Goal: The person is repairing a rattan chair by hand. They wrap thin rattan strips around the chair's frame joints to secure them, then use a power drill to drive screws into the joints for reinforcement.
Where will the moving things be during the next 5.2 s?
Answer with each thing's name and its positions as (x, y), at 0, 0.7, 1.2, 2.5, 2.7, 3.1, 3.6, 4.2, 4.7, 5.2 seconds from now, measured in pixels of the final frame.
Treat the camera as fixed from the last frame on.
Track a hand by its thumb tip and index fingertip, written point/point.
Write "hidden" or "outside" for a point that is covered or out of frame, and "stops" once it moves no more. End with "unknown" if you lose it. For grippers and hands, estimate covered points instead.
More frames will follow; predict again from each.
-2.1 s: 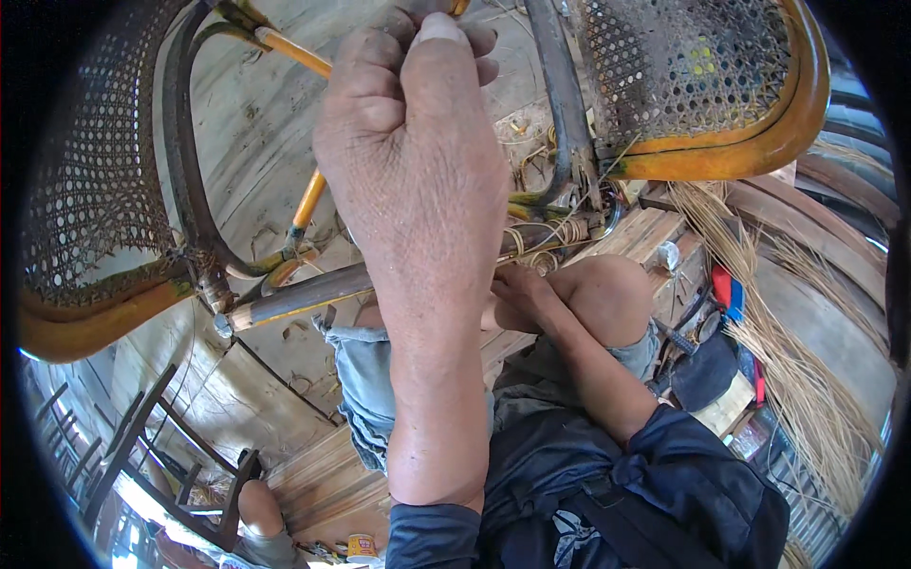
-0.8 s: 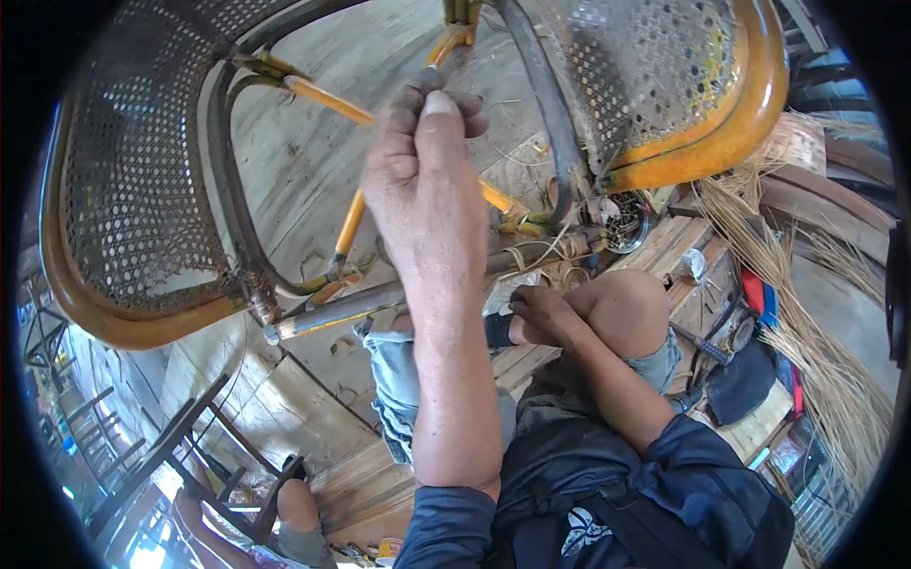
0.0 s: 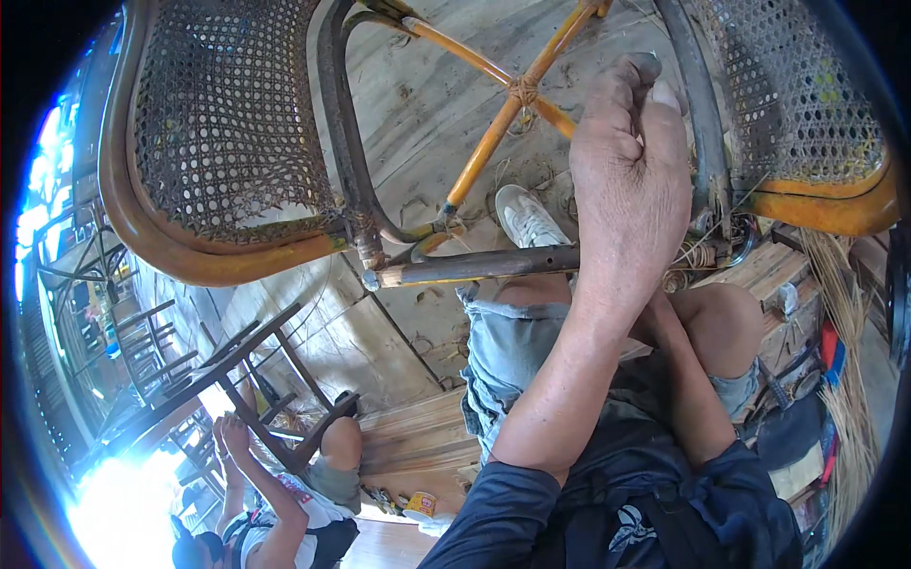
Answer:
orange rattan chair with cane mesh back: (505, 92) (505, 92) (505, 92) (527, 66) (533, 60) (542, 42) (536, 76) (500, 76) (479, 68) (481, 69)
left hand: (655, 92)/(662, 82) (683, 126)/(673, 109) (224, 267)/(209, 245) (175, 127)/(202, 133) (186, 116)/(207, 126) (182, 139)/(213, 180) (203, 219)/(230, 208) (220, 251)/(233, 214) (296, 188)/(310, 172) (286, 191)/(302, 176)
right hand: (613, 291)/(615, 286) (614, 288)/(616, 280) (748, 310)/(757, 293) (746, 271)/(755, 255) (694, 274)/(702, 256) (639, 220)/(612, 221) (672, 231)/(655, 242) (666, 242)/(631, 260) (662, 247)/(627, 263) (662, 247)/(628, 268)

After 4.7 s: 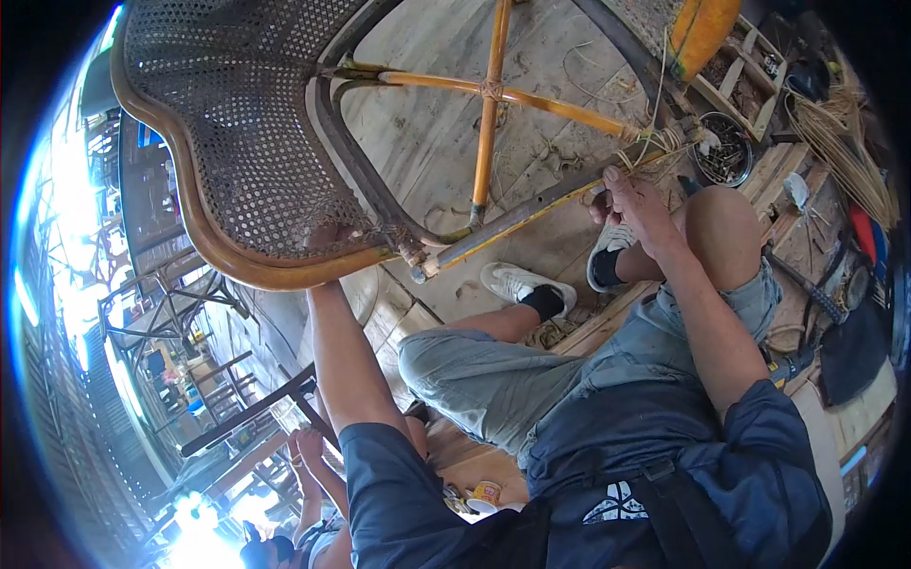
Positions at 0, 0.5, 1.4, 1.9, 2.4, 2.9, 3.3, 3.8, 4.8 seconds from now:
orange rattan chair with cane mesh back: (434, 85) (436, 86) (445, 78) (446, 81) (441, 79) (430, 118) (434, 124) (520, 38) (475, 59)
left hand: (324, 214)/(335, 202) (317, 218)/(329, 206) (320, 219)/(335, 206) (317, 212)/(334, 198) (222, 287)/(252, 235) (224, 317)/(241, 291) (119, 272)/(140, 214) unknown
right hand: (609, 168)/(598, 199) (610, 168)/(599, 202) (611, 171)/(603, 201) (612, 166)/(599, 197) (619, 162)/(603, 187) (672, 96)/(650, 104) (677, 155)/(669, 122) (627, 216)/(654, 170) unknown

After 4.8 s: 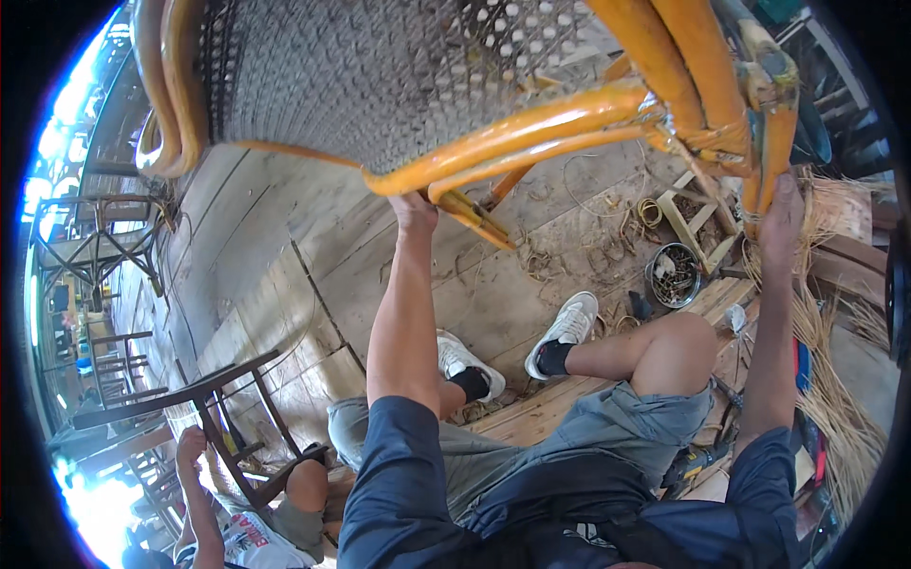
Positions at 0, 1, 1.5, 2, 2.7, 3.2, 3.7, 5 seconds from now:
orange rattan chair with cane mesh back: (498, 135) (475, 135) (490, 82) (519, 97) (447, 62) (394, 94) (369, 99) (463, 164)
left hand: (384, 165)/(410, 150) (215, 194)/(245, 189) (228, 144)/(245, 159) (248, 133)/(265, 147) (209, 151)/(242, 165) (204, 210)/(234, 210) (196, 235)/(229, 225) (244, 156)/(238, 157)
right hand: (785, 173)/(766, 172) (682, 206)/(659, 220) (679, 188)/(641, 192) (694, 197)/(656, 196) (638, 214)/(601, 224) (622, 216)/(591, 224) (614, 204)/(581, 216) (652, 116)/(620, 105)

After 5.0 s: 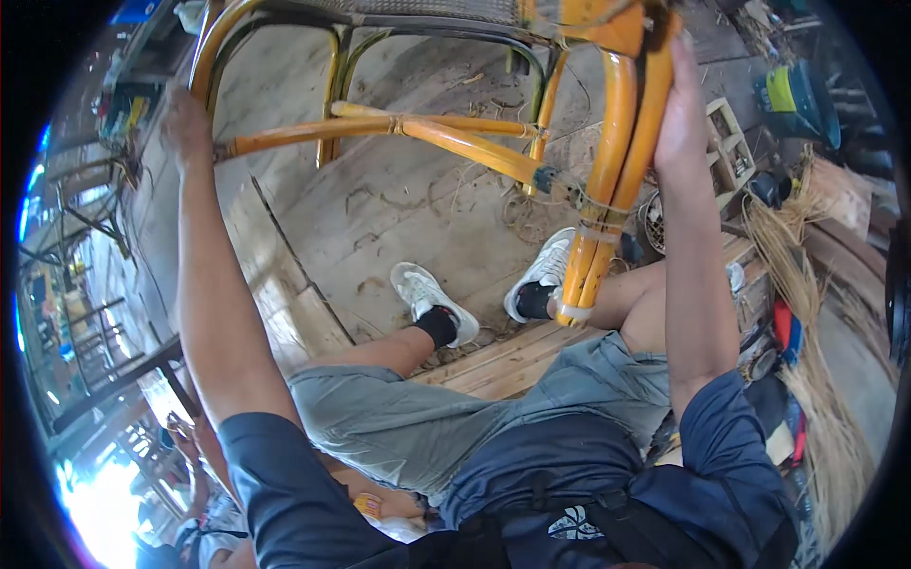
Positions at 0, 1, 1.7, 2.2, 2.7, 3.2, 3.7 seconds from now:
orange rattan chair with cane mesh back: (441, 71) (499, 52) (484, 112) (467, 138) (448, 153) (468, 153) (477, 150)
left hand: (187, 90)/(182, 93) (537, 377)/(490, 303) (457, 385)/(417, 338) (477, 365)/(427, 327) (514, 338)/(471, 310) (521, 338)/(483, 313) (525, 345)/(486, 313)
right hand: (684, 40)/(643, 23) (674, 99)/(627, 102) (590, 153)/(559, 145) (574, 172)/(550, 165) (595, 166)/(569, 155) (636, 177)/(597, 157) (640, 176)/(612, 153)

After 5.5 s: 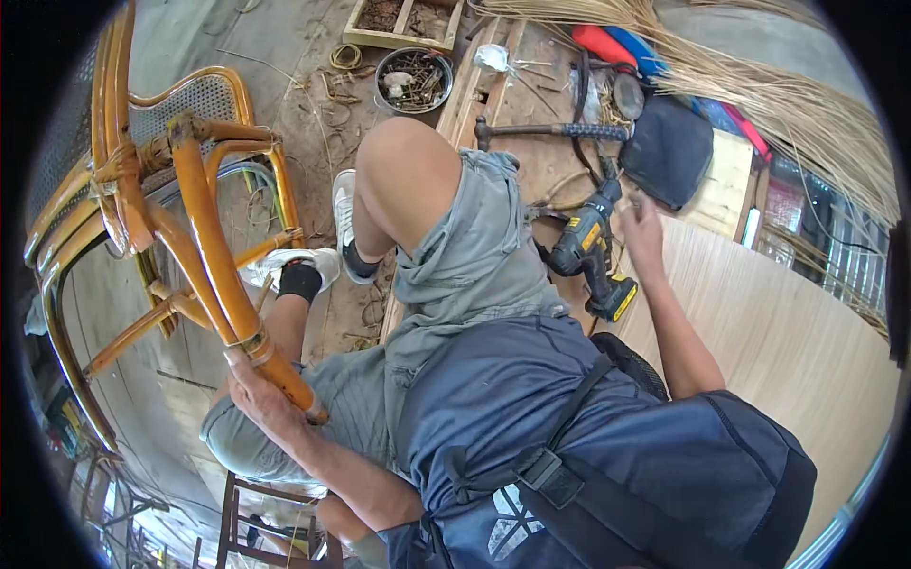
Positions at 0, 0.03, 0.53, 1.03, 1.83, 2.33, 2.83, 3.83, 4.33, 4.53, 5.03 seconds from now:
orange rattan chair with cane mesh back: (149, 213) (148, 214) (137, 254) (137, 290) stops
black and yellow cordless drill: (585, 242) (585, 242) (581, 246) (642, 323) outside (167, 564) (186, 512) (146, 519) (126, 504) (115, 497) (112, 505)
left hand: (226, 351)/(252, 341) (225, 352)/(251, 342) (239, 366)/(236, 357) (476, 326)/(463, 294) (341, 413)/(392, 280) (314, 443)/(372, 308) (303, 427)/(355, 309) (296, 415)/(350, 300) (288, 415)/(354, 302) (284, 418)/(350, 304) (274, 425)/(350, 312)
right hand: (626, 198)/(632, 186) (618, 215)/(627, 202) (588, 269)/(607, 231) (664, 263)/(659, 259) (507, 370)/(493, 315) (496, 367)/(463, 329) (467, 383)/(426, 333) (452, 357)/(424, 320) (454, 368)/(423, 324) (468, 368)/(449, 327) (470, 379)/(455, 335)

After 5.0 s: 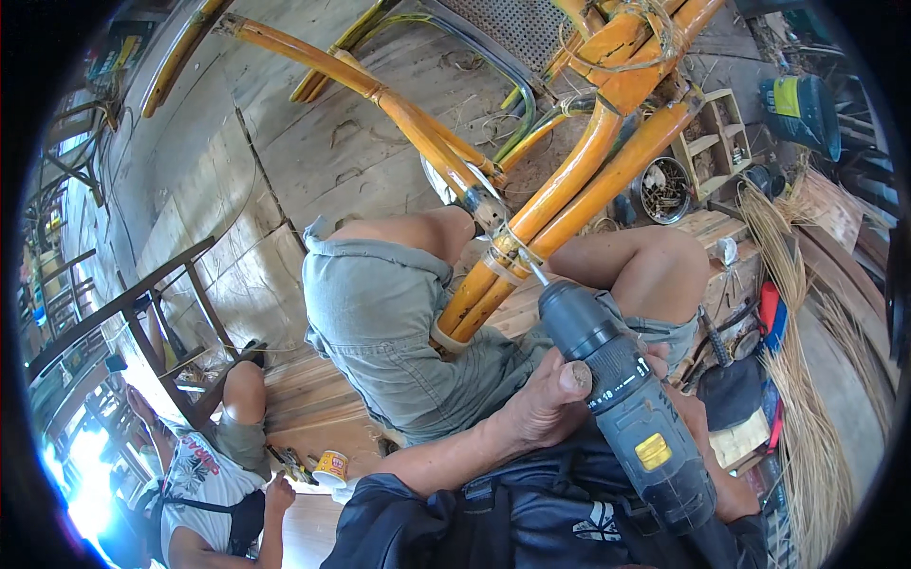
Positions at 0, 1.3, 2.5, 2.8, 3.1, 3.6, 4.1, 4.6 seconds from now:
black and yellow cordless drill: (635, 413) (604, 391) (594, 387) (592, 382) (583, 376) (723, 488) (701, 423) (699, 415)
left hand: (572, 378)/(643, 344) (560, 378)/(652, 350) (550, 377)/(650, 356) (548, 374)/(649, 355) (546, 374)/(650, 364) (667, 432)/(683, 405) (661, 413)/(658, 383) (656, 411)/(655, 383)
right hand: (627, 437)/(630, 402) (640, 454)/(650, 430) (640, 471)/(653, 430) (642, 471)/(652, 423) (638, 464)/(648, 389) (657, 475)/(703, 424) (627, 418)/(670, 408) (719, 300)/(722, 288)

